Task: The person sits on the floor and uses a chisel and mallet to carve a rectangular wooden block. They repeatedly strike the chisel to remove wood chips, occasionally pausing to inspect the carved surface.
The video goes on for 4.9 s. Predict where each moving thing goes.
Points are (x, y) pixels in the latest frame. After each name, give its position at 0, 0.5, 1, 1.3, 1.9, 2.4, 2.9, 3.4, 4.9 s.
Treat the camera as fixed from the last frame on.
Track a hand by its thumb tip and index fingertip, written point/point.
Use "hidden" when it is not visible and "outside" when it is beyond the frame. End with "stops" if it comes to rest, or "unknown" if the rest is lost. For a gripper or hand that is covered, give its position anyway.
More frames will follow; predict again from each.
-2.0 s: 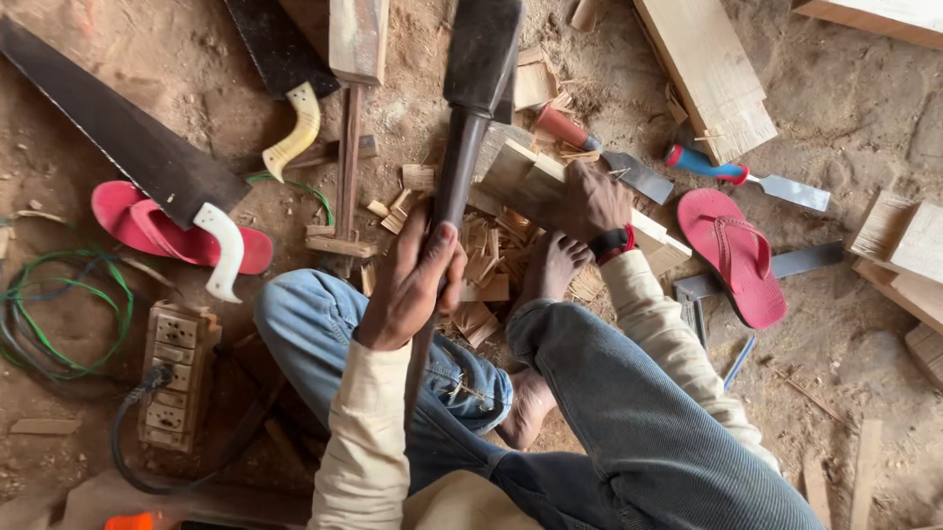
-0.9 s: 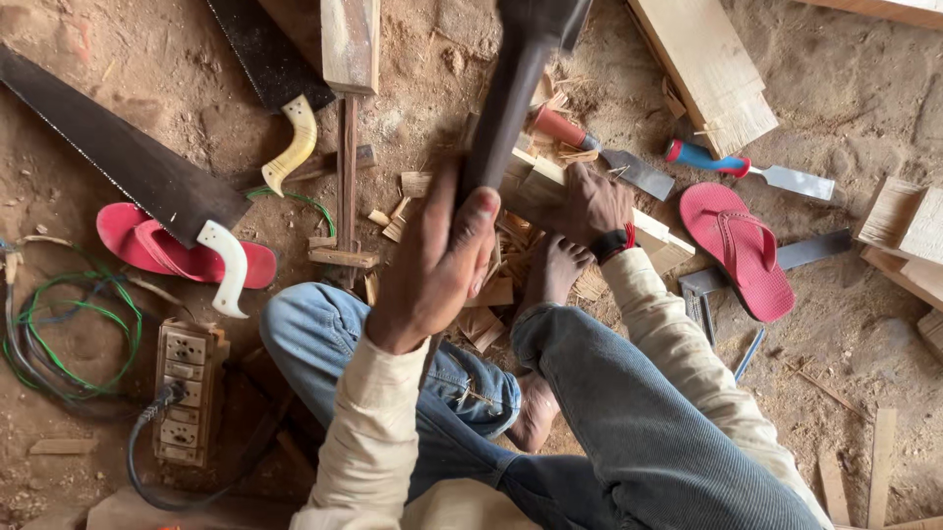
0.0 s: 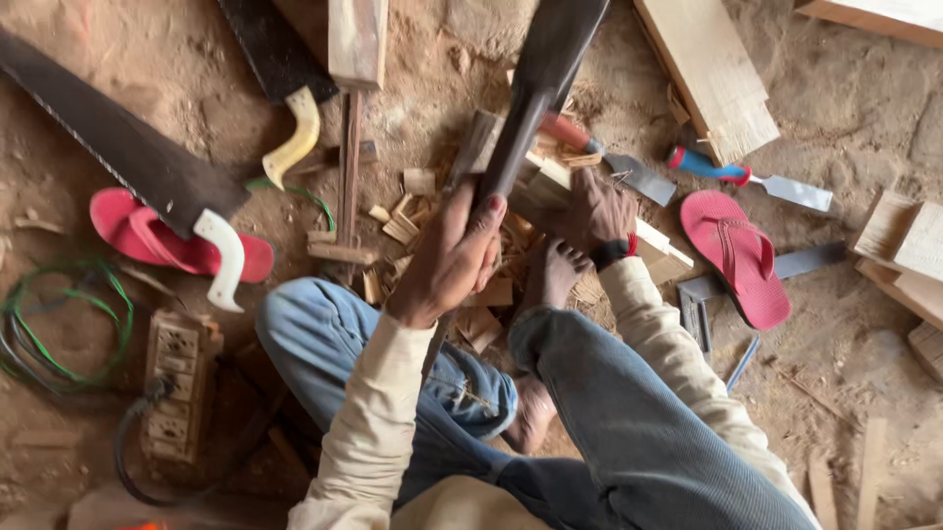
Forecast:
dark long-handled adze hammer: (504, 159) (489, 185) (497, 202) (493, 117) (477, 120) (486, 143) (484, 160) (477, 189) (433, 271)
pale wooden board with tenon ends: (589, 213) (591, 215) (594, 218) (589, 214) (588, 215) (588, 213) (589, 213) (592, 213) (572, 202)
left hand: (496, 201)/(504, 205) (488, 203)/(492, 216) (493, 220)/(503, 231) (468, 177)/(487, 170) (462, 176)/(479, 167) (465, 196)/(486, 190) (476, 191)/(494, 198) (476, 212)/(480, 224) (425, 315)/(412, 294)
right hand: (534, 213)/(575, 173) (546, 207)/(582, 189) (535, 213)/(573, 180) (529, 213)/(578, 186) (534, 217)/(578, 188) (536, 215)/(580, 188) (532, 213)/(579, 191) (558, 199)/(577, 176) (580, 178)/(576, 151)

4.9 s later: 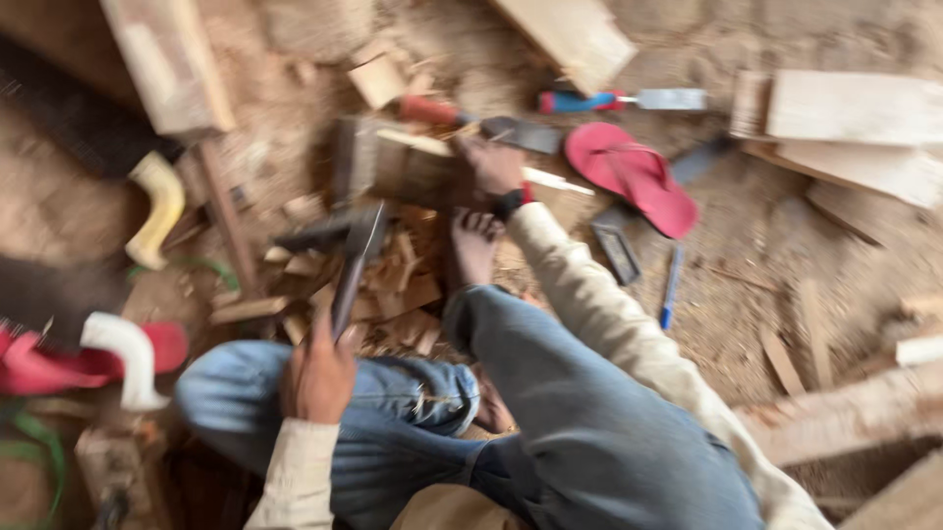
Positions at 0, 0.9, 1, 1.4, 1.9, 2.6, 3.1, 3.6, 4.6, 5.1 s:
dark long-handled adze hammer: (346, 287) (338, 292) (340, 293) (347, 282) (354, 274) (352, 277) (356, 276) (352, 279) (326, 323) (349, 301)
pale wooden board with tenon ends: (469, 172) (864, 163) (896, 191) (811, 254) stops
pale wooden board with tenon ends: (567, 29) (567, 29) (567, 29) outside outside (478, 82) (464, 161) (474, 178) (491, 182) (498, 193)
short grey-brown wooden block: (361, 159) (361, 159) (361, 159) (361, 159) (361, 159) (361, 159) (361, 159) (361, 159) (370, 191) (360, 203)
left hand: (353, 333)/(334, 317) (349, 333)/(326, 326) (351, 329)/(327, 322) (355, 318)/(335, 310) (363, 309)/(342, 296) (361, 309)/(337, 298) (365, 306)/(340, 292) (362, 312)/(342, 306) (422, 228)/(367, 163) (354, 328)/(331, 313)
right hand: (461, 148)/(446, 123) (778, 188)/(768, 187) (751, 168)/(748, 172) (557, 75)/(616, 4) (542, 96)/(584, 8) (508, 105)/(521, 77) (429, 172)/(442, 117) (442, 190)/(456, 148) (458, 189)/(489, 166) (449, 205)/(475, 166)

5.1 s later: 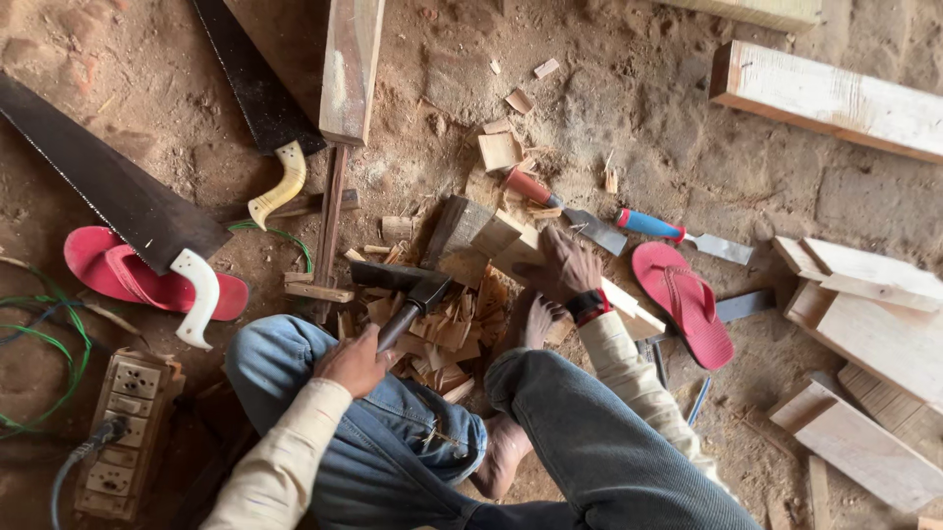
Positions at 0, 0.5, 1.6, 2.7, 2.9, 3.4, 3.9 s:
dark long-handled adze hammer: (395, 325) (395, 319) (428, 275) (480, 253) (481, 246) (484, 254) (481, 264)
left hand: (391, 352)/(374, 330) (394, 342)/(387, 338) (423, 299)/(435, 303) (472, 286)/(479, 278) (474, 284)/(474, 284) (481, 279)/(481, 286) (480, 286)/(482, 293)
right hand: (516, 272)/(549, 247) (512, 273)/(549, 247) (513, 286)/(550, 261) (506, 283)/(548, 263) stops

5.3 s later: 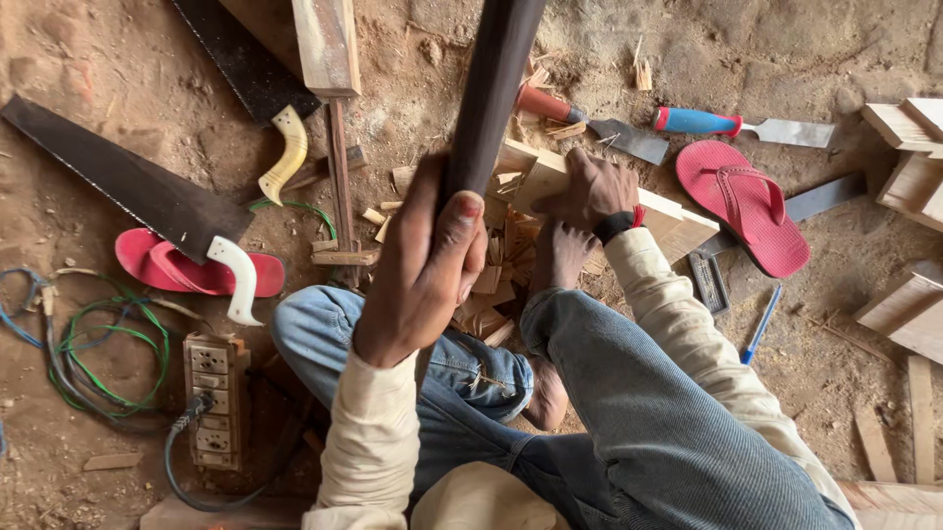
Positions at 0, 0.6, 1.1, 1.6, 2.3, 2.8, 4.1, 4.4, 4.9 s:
dark long-handled adze hammer: (474, 147) (474, 141) (457, 151) (472, 226) (496, 204) (468, 152) (491, 201) (446, 154) (460, 198)
left hand: (460, 214)/(473, 188) (460, 209)/(476, 185) (452, 203)/(469, 199) (468, 258)/(476, 263) (491, 237)/(496, 243) (456, 211)/(467, 181) (493, 227)/(500, 233) (438, 201)/(464, 201) (459, 234)/(468, 243)

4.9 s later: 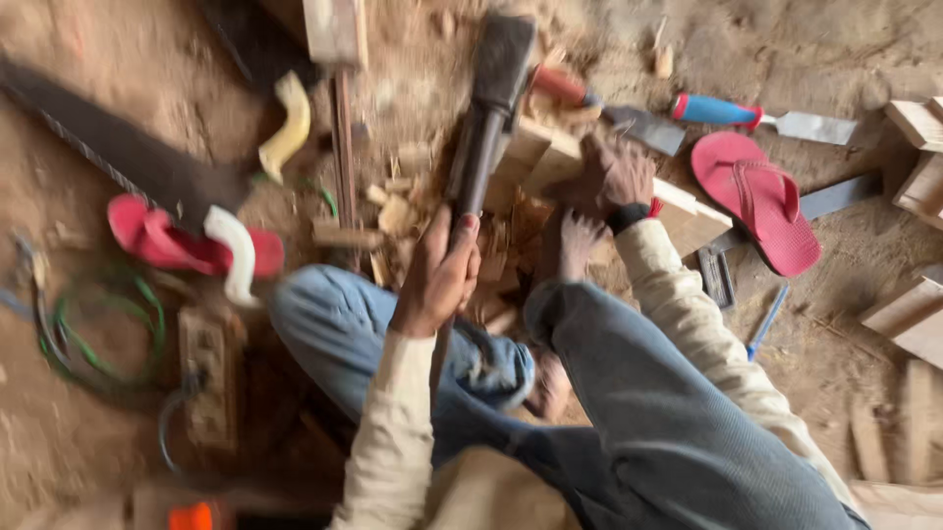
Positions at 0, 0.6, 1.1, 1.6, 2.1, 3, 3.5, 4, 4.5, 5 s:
dark long-handled adze hammer: (471, 184) (490, 172) (471, 197) (488, 130) (468, 128) (403, 218) (418, 219) (464, 227) (445, 219) (426, 208)
pale wooden board with tenon ends: (613, 187) (614, 188) (618, 188) (614, 186) (613, 186) (606, 169) (607, 175) (590, 184) (592, 183) (607, 183)
left hand: (470, 222)/(478, 230) (485, 215)/(495, 221) (472, 219)/(490, 229) (473, 193)/(479, 146) (462, 190)/(472, 186) (406, 248)/(412, 262) (420, 251)/(422, 256) (463, 257)/(445, 252) (442, 250)/(439, 258) (426, 241)/(427, 253)
right hand: (543, 188)/(589, 149) (543, 195)/(594, 163) (543, 192)/(589, 155) (543, 191)/(591, 161) (553, 192)/(598, 160) (557, 139)/(575, 115) (532, 113)/(537, 109) (559, 145)/(549, 134) (567, 172)/(585, 144) (575, 182)/(598, 153)

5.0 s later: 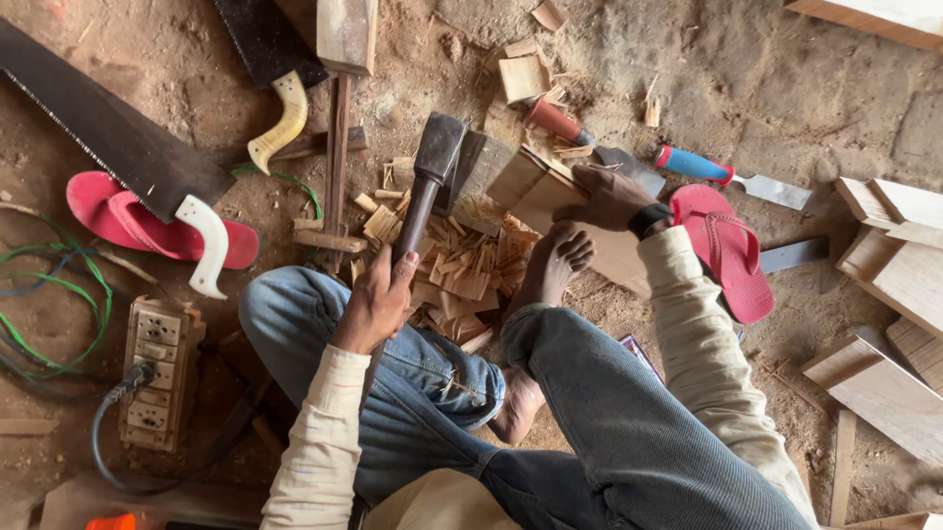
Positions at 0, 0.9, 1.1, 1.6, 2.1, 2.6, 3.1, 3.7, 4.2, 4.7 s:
dark long-handled adze hammer: (414, 224) (444, 226) (468, 194) (488, 175) (491, 158) (506, 155) (507, 178) (500, 148) (496, 171) (489, 222)
pale wooden board with tenon ends: (586, 221) (588, 221) (590, 220) (592, 222) (592, 221) (595, 221) (593, 220) (595, 221) (595, 223) (606, 221)
left hand: (411, 257)/(409, 268) (447, 261)/(453, 264) (459, 257)/(475, 255) (482, 236)/(489, 237) (475, 228)/(489, 228) (494, 225)/(498, 217) (504, 223)/(505, 225) (482, 208)/(495, 208) (493, 213)/(495, 229) (489, 243)/(485, 238)
right hand: (558, 216)/(581, 192) (533, 219)/(577, 203) (534, 223)/(576, 205) (533, 221)/(576, 200) (534, 221)/(577, 202) (534, 221)/(575, 200) (533, 221)/(577, 201) (533, 220)/(578, 199) (532, 221)/(577, 201) (532, 214)/(578, 192)

